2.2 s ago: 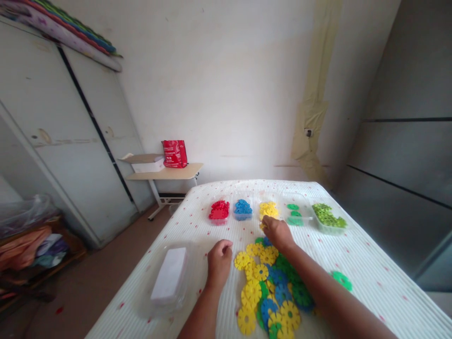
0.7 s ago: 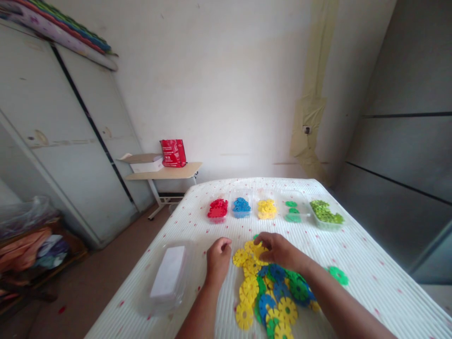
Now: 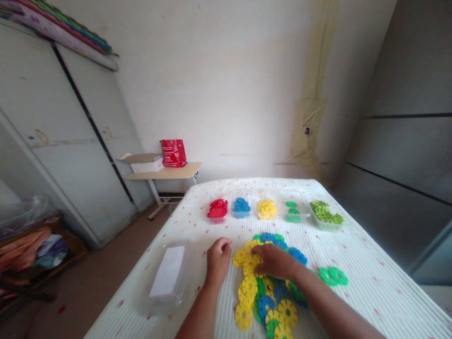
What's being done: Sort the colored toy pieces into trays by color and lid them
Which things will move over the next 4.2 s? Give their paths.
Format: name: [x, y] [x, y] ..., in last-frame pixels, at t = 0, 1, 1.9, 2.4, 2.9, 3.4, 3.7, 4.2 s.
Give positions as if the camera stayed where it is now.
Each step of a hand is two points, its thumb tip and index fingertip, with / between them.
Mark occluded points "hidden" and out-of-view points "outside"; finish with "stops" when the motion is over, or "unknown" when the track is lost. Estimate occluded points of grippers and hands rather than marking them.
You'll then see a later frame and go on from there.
bunch of yellow flower discs: [257, 259] [273, 230] [259, 247] [266, 201] hidden hidden hidden hidden
left hand: [229, 246]/[232, 243] [229, 246]/[232, 244] [229, 246]/[232, 244] [228, 246]/[232, 243] [229, 246]/[232, 245] [230, 246]/[233, 244] [241, 253]/[245, 251] [258, 270]/[259, 260]
right hand: [257, 271]/[251, 253] [271, 235]/[272, 233] [264, 254]/[260, 248] [268, 205]/[268, 198] [304, 232]/[303, 237] [311, 245]/[309, 249] stops

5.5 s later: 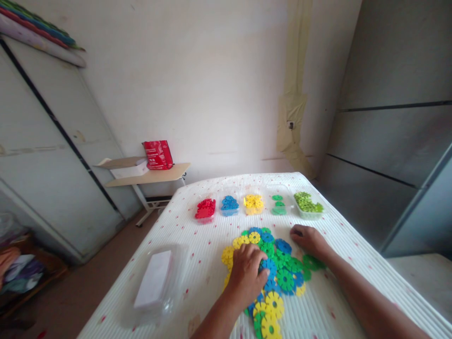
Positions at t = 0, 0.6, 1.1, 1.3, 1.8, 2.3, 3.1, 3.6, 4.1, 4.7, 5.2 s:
bunch of blue flower discs: hidden hidden [258, 269] [255, 268] [241, 250] [242, 251] [251, 252] [245, 248] [230, 201] hidden hidden
left hand: [264, 270]/[266, 262] [266, 281]/[274, 264] [260, 277]/[265, 269] [256, 272]/[259, 268] [240, 250]/[237, 250] [242, 251]/[239, 250] [247, 256]/[250, 250] [243, 250]/[242, 245] [228, 203]/[226, 197] [221, 249]/[223, 246] [220, 246]/[220, 245]
right hand: [295, 235]/[293, 238] [295, 236]/[293, 238] [295, 236]/[293, 239] [295, 236]/[293, 238] [265, 253]/[262, 250] [264, 272]/[259, 261] [260, 251]/[259, 253] [265, 244]/[263, 248] [277, 235]/[275, 241] [313, 236]/[309, 236] [326, 267]/[304, 254]

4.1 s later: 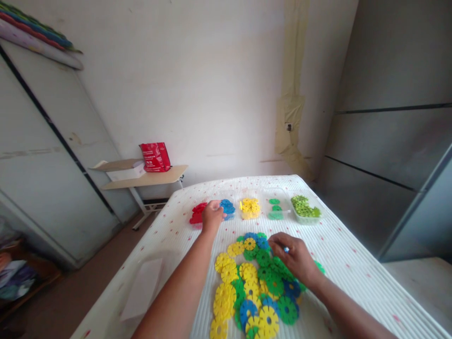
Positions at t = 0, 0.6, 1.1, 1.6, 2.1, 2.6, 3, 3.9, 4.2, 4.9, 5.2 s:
bunch of green flower discs: [319, 268] [319, 268] [310, 268] [307, 269] [300, 254] [266, 256] [266, 256] [277, 199] [272, 202] [272, 202] hidden
left hand: [223, 207]/[221, 202] [215, 256]/[217, 253] [213, 254]/[214, 252] [213, 254]/[214, 252] [214, 255]/[215, 252] [214, 256]/[216, 253] [213, 256]/[216, 253] [213, 256]/[217, 254] [214, 256]/[218, 254] [215, 256]/[218, 254] [244, 316]/[232, 261]
right hand: [272, 243]/[270, 248] [310, 243]/[306, 242] [323, 275]/[301, 261] [320, 278]/[299, 262] [305, 261]/[303, 256] [271, 262]/[260, 246] [271, 263]/[262, 250] [273, 198]/[274, 198] unknown

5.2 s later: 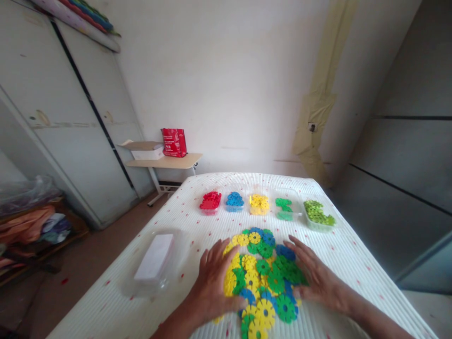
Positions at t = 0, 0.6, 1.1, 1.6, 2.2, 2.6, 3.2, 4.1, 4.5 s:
pile of mixed colored toy discs: [259, 276] [254, 266] stops
bunch of blue flower discs: hidden hidden [252, 237] [252, 237] [252, 237] [252, 237] [253, 237] [265, 233] [266, 233]
left hand: [242, 302]/[236, 250] [242, 264]/[239, 239] [225, 235]/[225, 228] [206, 232]/[210, 232] [210, 234]/[213, 234] [238, 238]/[240, 238] [251, 239]/[254, 234] [263, 233]/[268, 230] [261, 233]/[265, 231]
right hand: [296, 289]/[287, 245] [273, 266]/[267, 240] [271, 239]/[267, 230] [283, 235]/[281, 234] stops

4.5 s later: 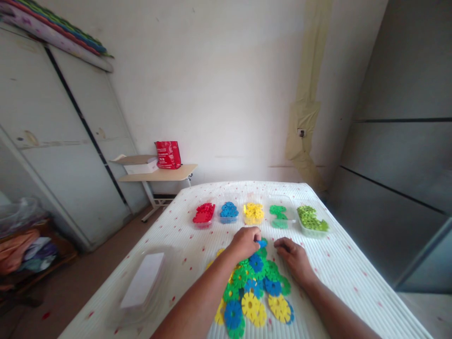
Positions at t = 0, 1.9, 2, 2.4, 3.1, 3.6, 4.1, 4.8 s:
bunch of blue flower discs: [261, 244] [229, 208] [229, 208] hidden hidden hidden hidden hidden
bunch of green flower discs: hidden hidden hidden [259, 264] [259, 264] [260, 261] [269, 253] [272, 264]
left hand: [256, 245]/[260, 242] [227, 209]/[224, 206] [224, 218]/[222, 215] [209, 258]/[212, 254] stops
right hand: [279, 249]/[275, 247] [279, 248]/[274, 248] [279, 248]/[274, 248] [278, 249]/[273, 249] [275, 253]/[272, 254] [260, 267]/[255, 253] [269, 255]/[271, 257] [274, 268]/[269, 261]

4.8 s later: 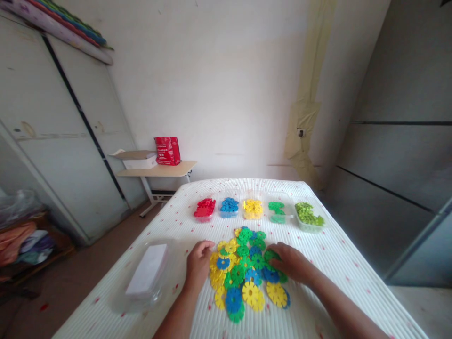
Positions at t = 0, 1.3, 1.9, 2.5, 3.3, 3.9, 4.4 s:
bunch of green flower discs: [270, 256] [276, 207] hidden hidden hidden hidden hidden
bunch of yellow flower discs: [276, 294] [276, 294] [276, 294] [276, 291] [272, 284] [257, 292] [249, 294]
right hand: [272, 259]/[268, 253] [279, 241]/[277, 244] [281, 286]/[278, 282] [284, 309]/[266, 292] [275, 286]/[270, 289] [263, 293]/[248, 282] [258, 297]/[247, 290]

